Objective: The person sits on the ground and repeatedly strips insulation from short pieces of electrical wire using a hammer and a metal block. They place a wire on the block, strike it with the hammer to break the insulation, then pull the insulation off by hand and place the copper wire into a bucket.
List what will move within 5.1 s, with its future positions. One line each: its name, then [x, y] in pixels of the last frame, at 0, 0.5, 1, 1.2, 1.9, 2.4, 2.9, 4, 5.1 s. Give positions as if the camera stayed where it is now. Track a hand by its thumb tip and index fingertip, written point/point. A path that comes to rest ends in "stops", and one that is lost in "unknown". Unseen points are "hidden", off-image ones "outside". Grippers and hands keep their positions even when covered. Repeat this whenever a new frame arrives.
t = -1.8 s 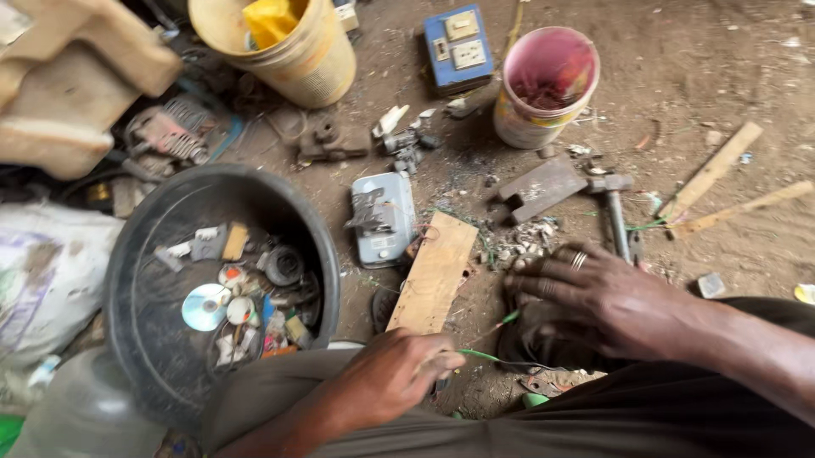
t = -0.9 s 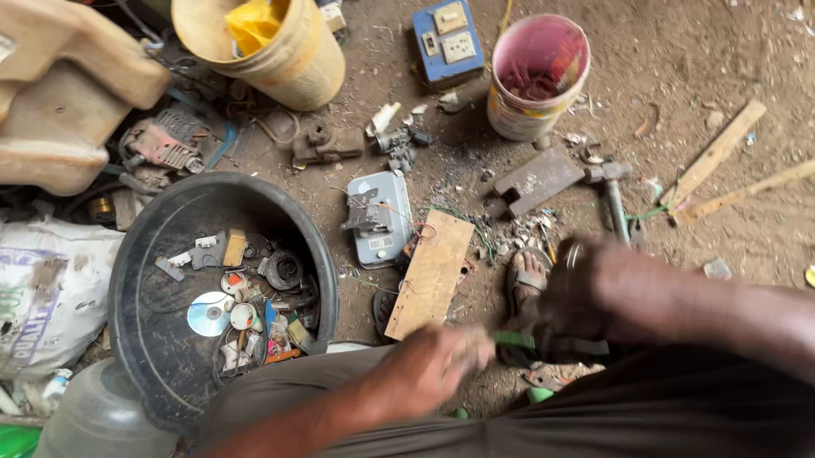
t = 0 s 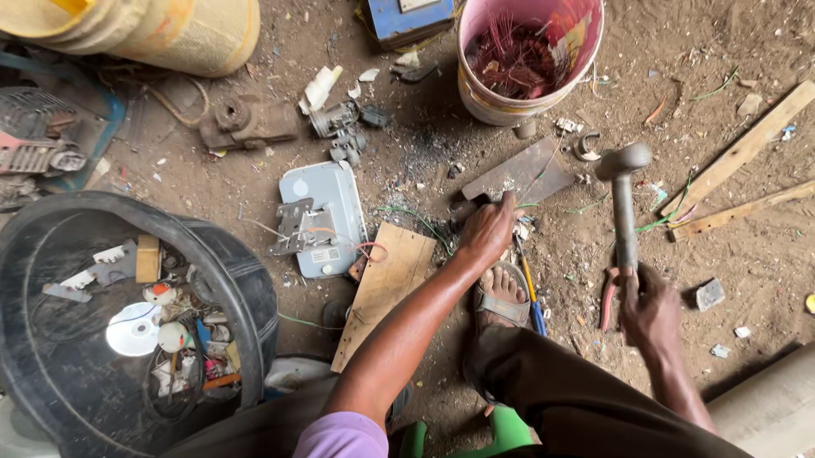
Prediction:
metal-handled hammer: [624, 210] [576, 214] [578, 199] [576, 217] [613, 257] [613, 257] [613, 257] [602, 241] [568, 238]
thin pinkish wire: [537, 174] [537, 180] [537, 186] [531, 187] [580, 204] [631, 221] hidden hidden hidden
left hand: [506, 206]/[506, 201] [514, 209]/[512, 191] [520, 214]/[514, 202] [516, 214]/[512, 204] [554, 290]/[541, 254] [553, 321]/[544, 310] [486, 263]/[489, 269] [513, 222]/[512, 206] [504, 216]/[512, 197]
right hand: [628, 274]/[623, 270] [590, 276]/[601, 243] [592, 263]/[602, 233] [584, 270]/[594, 237] [586, 243]/[585, 217] [669, 216]/[664, 206] [698, 228]/[715, 202] [582, 286]/[612, 267] [579, 278]/[590, 250]

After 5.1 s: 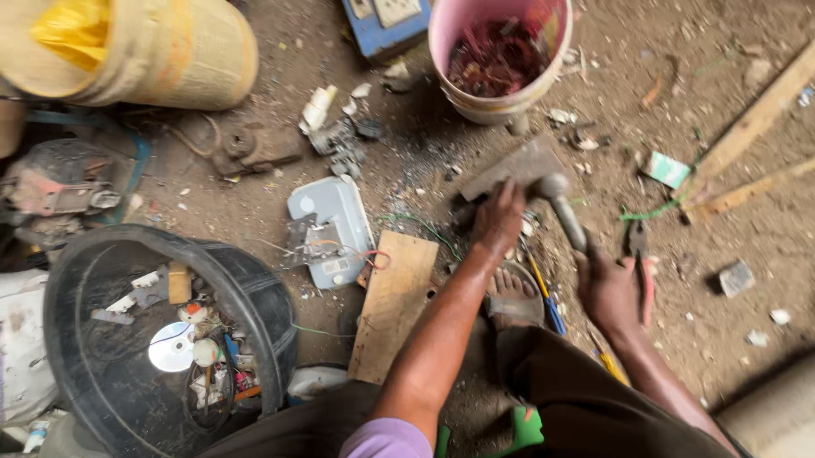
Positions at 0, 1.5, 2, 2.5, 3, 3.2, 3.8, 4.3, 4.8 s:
metal-handled hammer: [567, 216] [601, 213] [565, 204] [594, 199] [647, 305] stops
short green wire: hidden [544, 176] hidden hidden hidden [548, 325] outside outside outside
left hand: [509, 201]/[515, 182] [512, 194]/[516, 181] [517, 191]/[519, 176] [512, 194]/[518, 174] [518, 247]/[511, 240] [535, 315]/[525, 298] outside outside outside
right hand: [581, 254]/[590, 226] [611, 246]/[618, 218] [587, 237]/[590, 213] [611, 248]/[613, 232] [643, 312]/[677, 286] [607, 361]/[570, 339] outside outside outside

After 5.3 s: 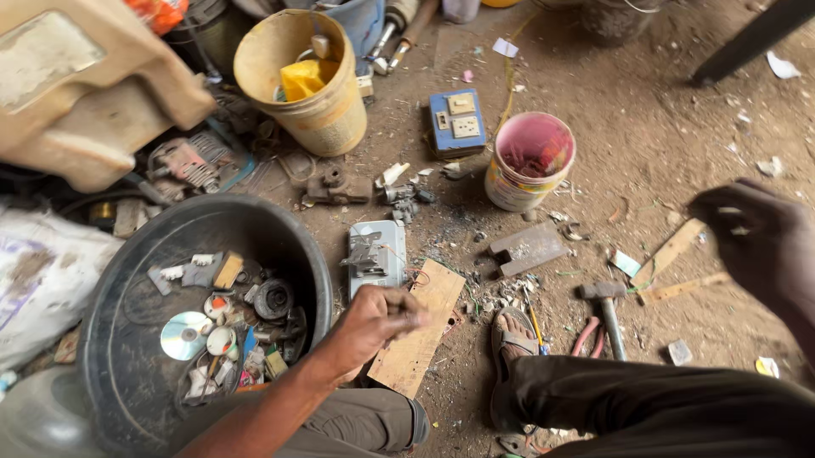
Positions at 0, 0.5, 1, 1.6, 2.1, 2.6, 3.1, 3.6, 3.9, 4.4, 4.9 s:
short orange wire: [455, 335] [475, 346] [497, 357] [488, 348] [577, 238] [563, 181] [551, 173] [599, 231] [574, 241] [573, 249] [583, 248]
left hand: [437, 320]/[431, 326] [482, 318]/[495, 306] [509, 330]/[509, 320] [513, 326]/[513, 313] [447, 280]/[496, 292] [560, 250]/[578, 230] [554, 222]/[553, 212] [580, 254]/[570, 241] [575, 252]/[576, 241] [567, 259]/[567, 241] [576, 258]/[570, 255]
right hand: [694, 220]/[676, 208] [535, 315]/[510, 278] [541, 332]/[514, 309] [544, 304]/[518, 284] [615, 222]/[604, 229] [602, 230]/[600, 225] [582, 237]/[577, 229] [604, 229]/[588, 197] [604, 250]/[585, 233] [600, 255]/[588, 246] [597, 247]/[592, 247]

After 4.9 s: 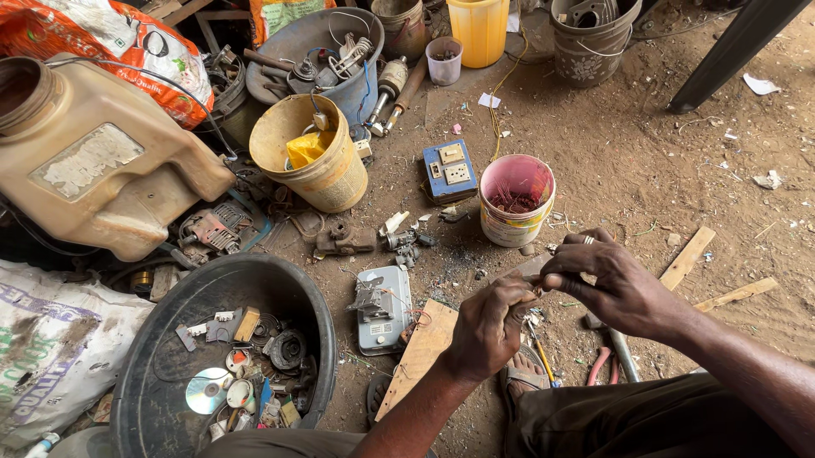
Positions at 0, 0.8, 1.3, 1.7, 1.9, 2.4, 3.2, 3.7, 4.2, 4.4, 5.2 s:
short orange wire: [537, 289] [551, 271] [537, 290] [532, 289] [533, 290] [541, 295] [528, 307] [596, 232] [634, 277] [644, 290] [556, 313]
left hand: [532, 299]/[523, 297] [515, 295]/[519, 276] [506, 287]/[510, 285] [496, 280]/[499, 278] [501, 286]/[508, 284] [519, 300]/[521, 293] [527, 308]/[523, 287] [501, 281]/[507, 251] [481, 143]/[481, 132] [514, 186]/[520, 173] [543, 322]/[551, 311]
right hand: [550, 287]/[550, 287] [569, 282]/[555, 272] [564, 307]/[547, 291] [564, 302]/[550, 293] [565, 298]/[554, 295] [557, 305]/[542, 297] [552, 311]/[546, 320] [623, 255]/[613, 251] [761, 251]/[757, 266] [681, 289]/[674, 290] [563, 316]/[559, 321]

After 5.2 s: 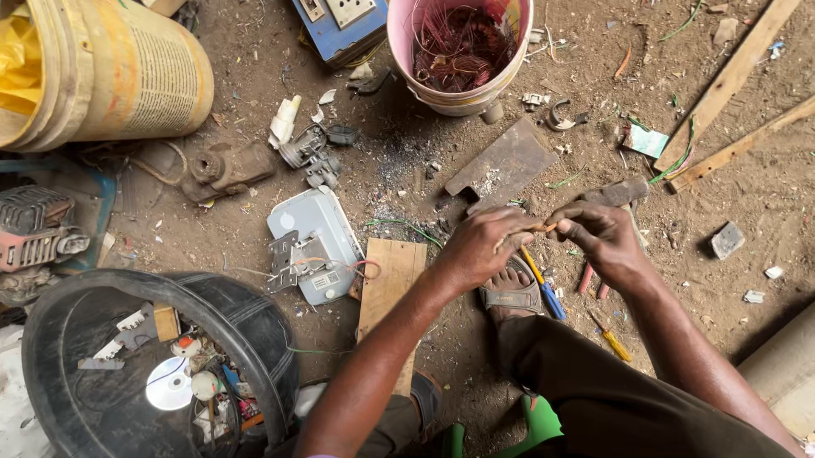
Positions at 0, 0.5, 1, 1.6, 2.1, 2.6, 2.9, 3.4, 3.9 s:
metal-handled hammer: [628, 214] [628, 214] [633, 231] [575, 189] [580, 187] [589, 193] [571, 184] [561, 180] [574, 180]
short orange wire: [546, 228] [528, 212] [521, 173] [514, 169] [513, 165] [523, 166] [511, 173] stops
left hand: [529, 244]/[539, 223] [512, 224]/[513, 223] [505, 183]/[508, 181] [499, 174]/[497, 178] [502, 182]/[501, 175] [517, 176]/[506, 158] [491, 190]/[474, 161] [455, 212]/[440, 195] [450, 230]/[435, 211]
right hand: [556, 225]/[550, 224] [572, 223]/[574, 209] [625, 253]/[637, 253] [576, 200]/[579, 204] [578, 205]/[579, 207] [585, 211]/[583, 212] [587, 203]/[584, 218] [574, 207]/[582, 216] [581, 201]/[588, 207]

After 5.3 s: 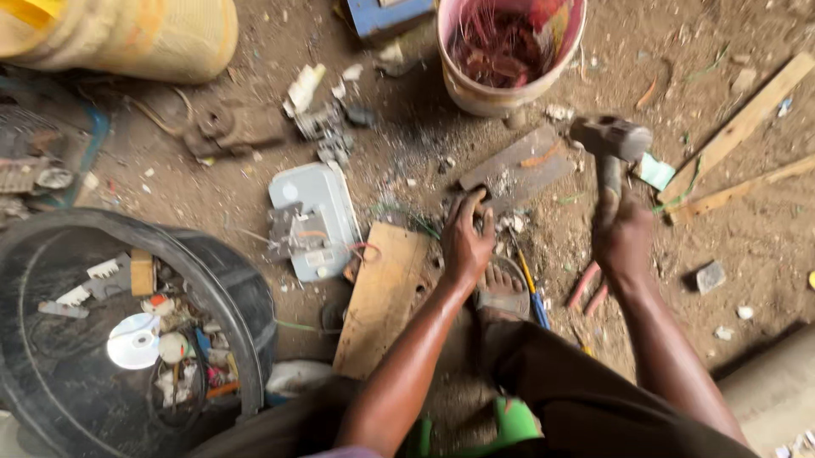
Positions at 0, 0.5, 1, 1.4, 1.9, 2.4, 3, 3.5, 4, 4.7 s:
metal-handled hammer: [609, 172] [616, 209] [683, 204] stops
short orange wire: [541, 158] [547, 149] [553, 192] [575, 207] [566, 238] [558, 243] [573, 264] [583, 275] [583, 267] [572, 254]
left hand: [487, 210]/[479, 189] [525, 167]/[530, 154] [530, 216]/[528, 217] [537, 238]/[528, 231] [506, 255]/[515, 251] [516, 268]/[518, 260] [514, 271]/[520, 269] [527, 272]/[526, 266] [524, 265]/[514, 247] [518, 253]/[524, 248]
right hand: [606, 191]/[599, 206] [614, 242]/[616, 252] [546, 224]/[547, 206] [544, 232]/[552, 223] [531, 252]/[540, 243] [539, 258]/[537, 240] [552, 267]/[536, 266] [549, 287]/[534, 284] [549, 279]/[534, 278] [538, 264]/[532, 258]

